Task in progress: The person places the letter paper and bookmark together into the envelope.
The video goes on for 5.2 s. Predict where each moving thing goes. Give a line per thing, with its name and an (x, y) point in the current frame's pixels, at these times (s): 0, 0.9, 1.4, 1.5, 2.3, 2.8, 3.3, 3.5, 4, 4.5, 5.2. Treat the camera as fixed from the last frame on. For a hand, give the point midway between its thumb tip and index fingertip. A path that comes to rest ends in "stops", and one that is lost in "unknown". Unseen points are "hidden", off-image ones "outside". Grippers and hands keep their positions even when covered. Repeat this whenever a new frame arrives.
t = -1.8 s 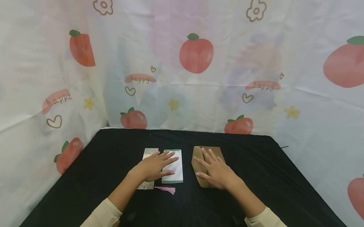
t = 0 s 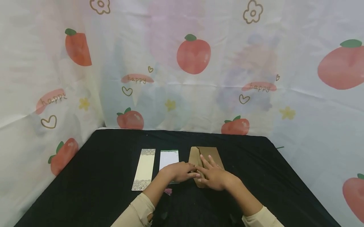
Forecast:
brown paper envelope: (206, 166) (204, 165) (204, 165) (204, 165) (202, 165) (201, 162) stops
left hand: (205, 173) (203, 174) (201, 173) (202, 174) (202, 176) (201, 175) (201, 175) (201, 175) (200, 174) (198, 170) (187, 162)

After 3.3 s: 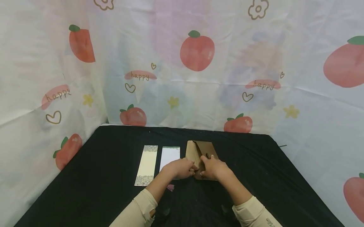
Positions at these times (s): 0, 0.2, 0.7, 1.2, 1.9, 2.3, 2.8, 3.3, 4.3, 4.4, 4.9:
left hand: (203, 172) (203, 172) (202, 171) (200, 168) (189, 159) (183, 157) (176, 153) (173, 150) (177, 155) stops

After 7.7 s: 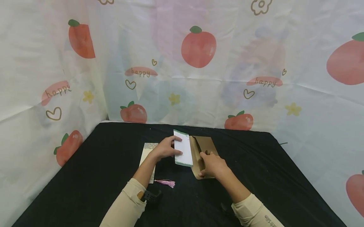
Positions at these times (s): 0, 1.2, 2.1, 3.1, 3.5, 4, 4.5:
white letter paper with green borders: (183, 149) (189, 152) (194, 154) (194, 154) stops
left hand: (188, 147) (193, 150) (197, 153) (198, 153) (199, 154) stops

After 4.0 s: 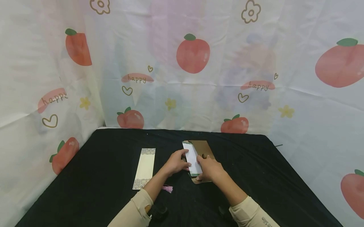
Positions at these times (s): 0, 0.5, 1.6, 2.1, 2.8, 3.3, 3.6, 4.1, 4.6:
left hand: (196, 158) (198, 158) (200, 160) (202, 162) (202, 162) (198, 160) (196, 161) (189, 160) (183, 158)

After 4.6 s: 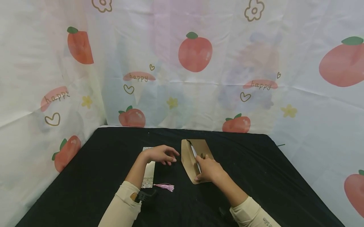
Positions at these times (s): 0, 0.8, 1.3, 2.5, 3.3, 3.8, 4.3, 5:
left hand: (184, 157) (174, 154) (170, 153) (165, 152) (162, 151) (158, 151) (156, 150) (153, 150)

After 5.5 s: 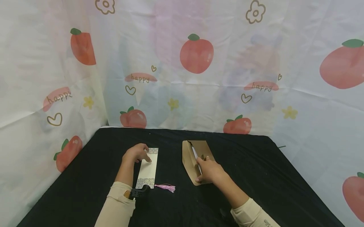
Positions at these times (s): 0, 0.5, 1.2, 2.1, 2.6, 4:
cream bookmark with pink tassel: (148, 168) (148, 168) (148, 166) (150, 164) (153, 164) (169, 150)
left hand: (157, 156) (158, 159) (158, 158) (161, 158) (163, 158) (175, 145)

